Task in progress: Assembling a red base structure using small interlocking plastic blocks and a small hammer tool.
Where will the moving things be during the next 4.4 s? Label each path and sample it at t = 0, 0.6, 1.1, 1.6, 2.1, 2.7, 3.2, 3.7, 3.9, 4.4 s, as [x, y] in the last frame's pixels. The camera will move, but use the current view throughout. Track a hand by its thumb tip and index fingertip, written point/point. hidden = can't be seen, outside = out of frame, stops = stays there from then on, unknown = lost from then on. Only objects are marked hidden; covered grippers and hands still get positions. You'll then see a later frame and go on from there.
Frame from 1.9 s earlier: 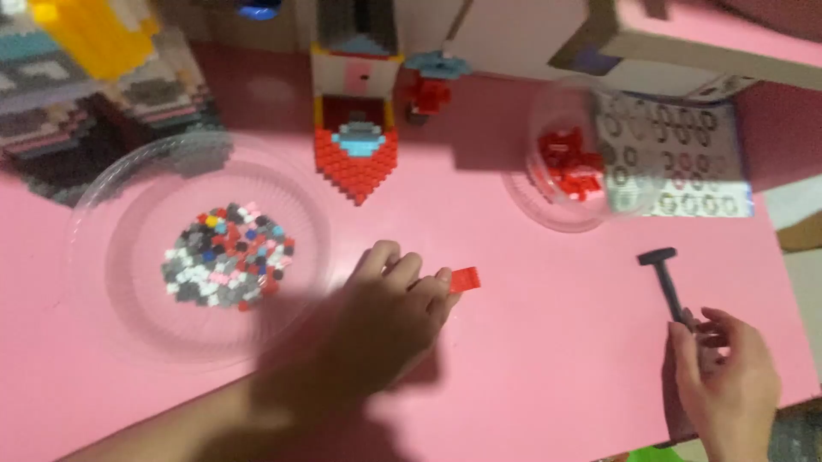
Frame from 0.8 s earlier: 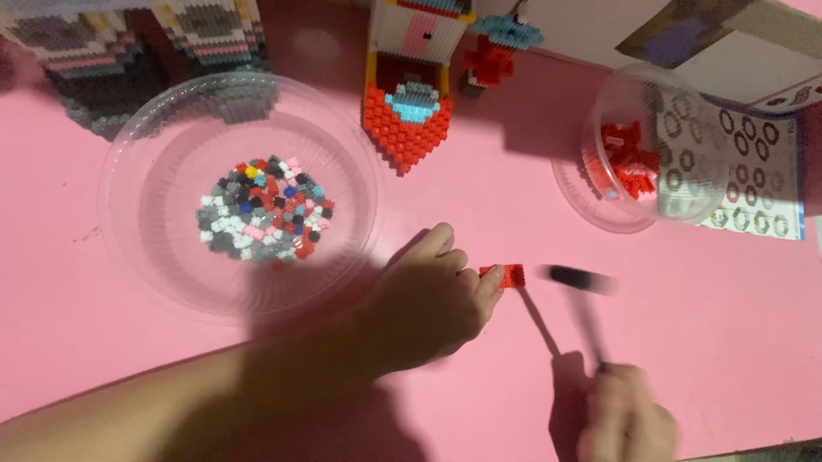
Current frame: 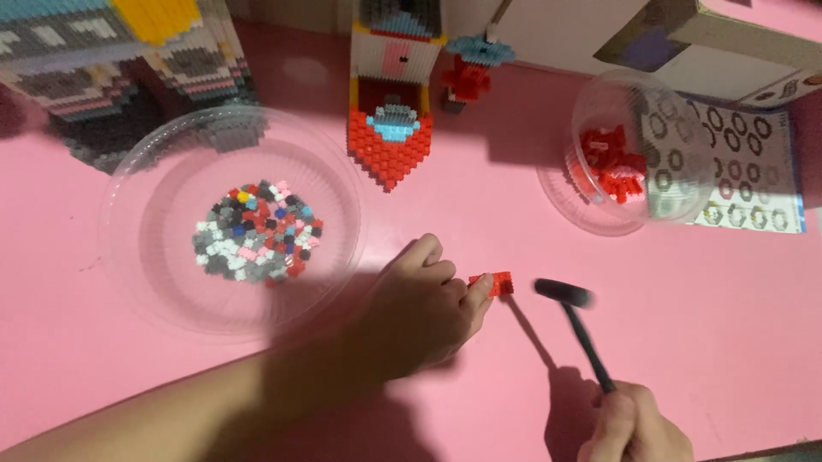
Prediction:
small black hammer: [584, 339] [566, 331] [614, 313] [672, 306] [691, 298] stops
red block base structure: [493, 285] [504, 286] [503, 284] [501, 283] [509, 287] [555, 252] [514, 223] [511, 254] [517, 264] [437, 306]
left hand: [486, 278]/[457, 309] [498, 291]/[490, 292] [491, 298]/[493, 284] [484, 281]/[493, 269] [480, 284]/[483, 278] [560, 302]/[538, 272] [500, 231]/[505, 240] [498, 230]/[461, 274] [512, 240]/[498, 261] [483, 209]/[487, 239]
right hand: [627, 397]/[584, 404] [579, 367]/[573, 389] [617, 359]/[603, 384] [664, 321]/[695, 310] [506, 295]/[512, 282] [566, 247]/[567, 247] [530, 237]/[538, 197] [494, 258]/[498, 226] [502, 248]/[499, 228] [650, 223]/[642, 226]

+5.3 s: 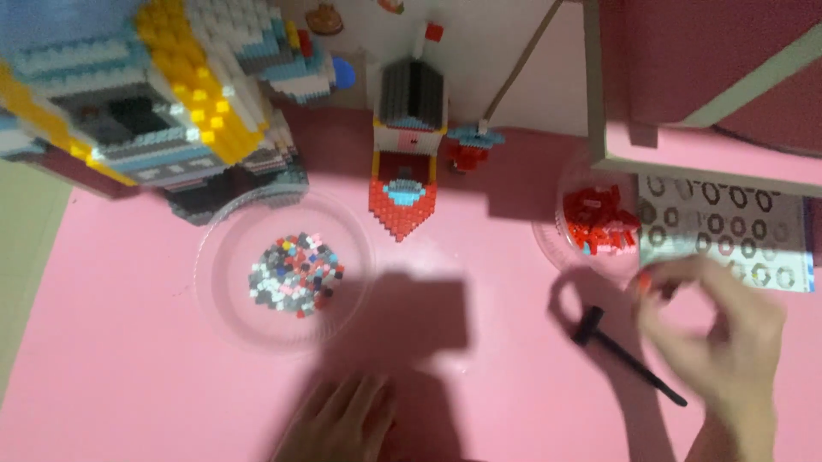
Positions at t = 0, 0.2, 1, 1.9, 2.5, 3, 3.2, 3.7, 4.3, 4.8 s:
red block base structure: [388, 426] [386, 420] [466, 271] [470, 256] [472, 281] [477, 285] [478, 288] stops
small red block strip: [643, 282] [572, 363] [537, 256] [494, 269] [499, 274] [495, 292] [494, 298] [491, 296] stops
left hand: [396, 431]/[389, 393] [389, 413]/[387, 395] [471, 258]/[483, 250] [459, 253]/[473, 244] [480, 293]/[488, 299] [458, 296]/[483, 301] [460, 302]/[485, 286] [464, 301]/[470, 288] [472, 308]/[470, 286] [473, 303]/[468, 284]
right hand: [656, 293]/[643, 290] [562, 361]/[574, 373] [529, 264]/[536, 263] [498, 271]/[488, 270] [495, 277]/[493, 275] [505, 301]/[498, 276] [499, 318]/[498, 289] [494, 313]/[491, 290] [491, 313]/[489, 292] [492, 317]/[489, 297]

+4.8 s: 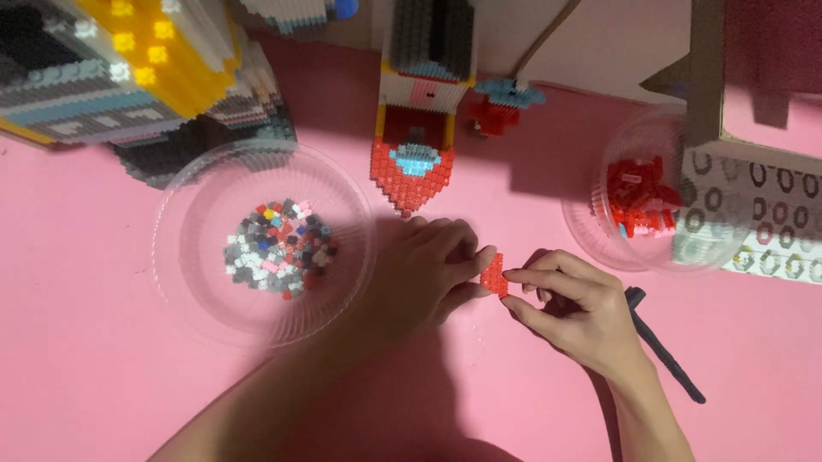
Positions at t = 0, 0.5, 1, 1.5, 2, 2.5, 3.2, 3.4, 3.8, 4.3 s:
left hand: [488, 286]/[484, 265] [485, 289]/[483, 266] [488, 295]/[489, 260] [478, 298]/[492, 257] [474, 300]/[493, 247] [470, 297]/[488, 254] [478, 296]/[494, 267] [490, 292]/[493, 282] [485, 283]/[483, 285] [485, 288]/[485, 287]

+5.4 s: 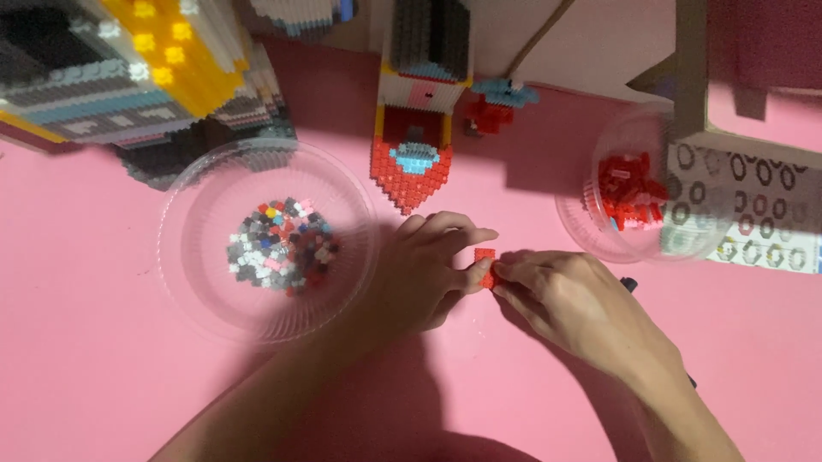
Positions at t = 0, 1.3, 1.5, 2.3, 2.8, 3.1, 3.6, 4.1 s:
small black hammer: [652, 332] [621, 336] [571, 335] [561, 324] [609, 309] [595, 313] stops
left hand: [476, 268]/[485, 266] [484, 278]/[485, 275] [484, 275]/[479, 275] [484, 271]/[480, 274] [488, 274]/[482, 277] [482, 279]/[480, 268] [480, 283]/[487, 246] [480, 281]/[482, 244]
right hand: [499, 289]/[510, 291] [612, 367]/[621, 388] [582, 379]/[574, 384] [582, 373]/[568, 369] [627, 347]/[627, 341] [618, 336]/[630, 324] [504, 295]/[514, 261] [510, 311]/[515, 292]

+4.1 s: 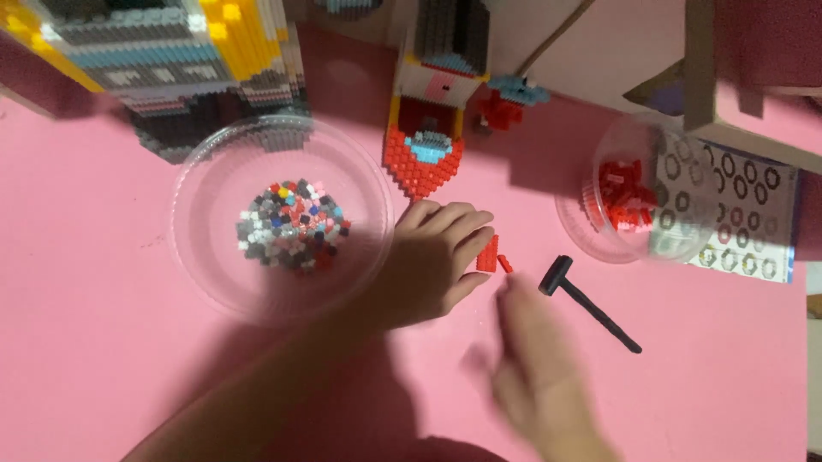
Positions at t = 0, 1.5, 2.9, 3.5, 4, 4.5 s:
red block base structure: [487, 253] [489, 268] [493, 301] stops
small red block strip: [505, 264] [516, 304] [503, 314] stops
left hand: [484, 272]/[489, 234] [489, 295]/[483, 253] [488, 324]/[486, 279] [488, 327]/[487, 274] [489, 324]/[481, 279] [489, 319]/[478, 283]
right hand: [515, 298]/[520, 280] [509, 314]/[512, 289] [497, 325]/[506, 302] stops

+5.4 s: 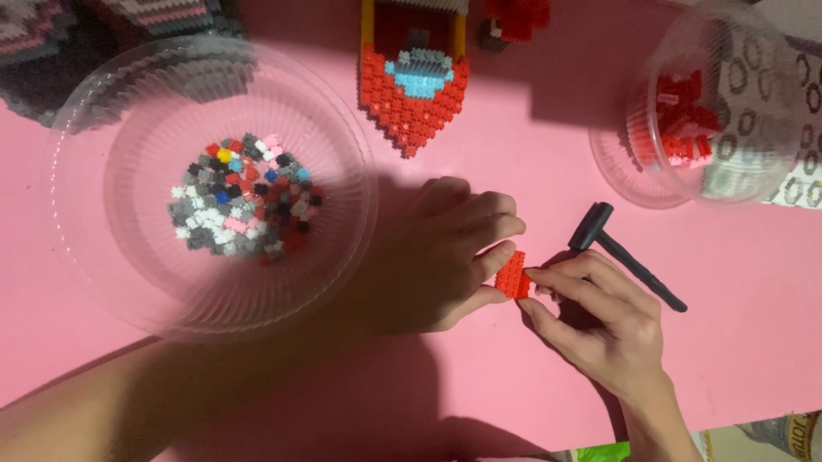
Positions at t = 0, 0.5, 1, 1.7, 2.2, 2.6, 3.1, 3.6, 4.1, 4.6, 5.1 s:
small black hammer: [629, 262] [629, 262] [629, 262] [629, 262] [612, 350] [639, 384] [636, 283] [647, 266] stops
small red block strip: hidden hidden hidden hidden hidden hidden hidden hidden hidden [760, 171] [553, 298]
left hand: [511, 298]/[496, 254] [510, 297]/[493, 256] [510, 289]/[490, 256] [515, 292]/[502, 261] [523, 280]/[493, 273] [514, 287]/[478, 276] [520, 284]/[504, 275] [513, 309]/[528, 242] [519, 303]/[516, 247] [516, 300]/[509, 238] [513, 298]/[494, 262]
right hand: [521, 298]/[527, 274] [520, 304]/[528, 277] [516, 309]/[517, 285] [636, 313]/[673, 280] [650, 399]/[623, 390] [575, 375]/[593, 379] [660, 334]/[658, 318] [790, 183]/[799, 178] [678, 123]/[706, 156] [756, 170]/[794, 181] [576, 298]/[553, 282]

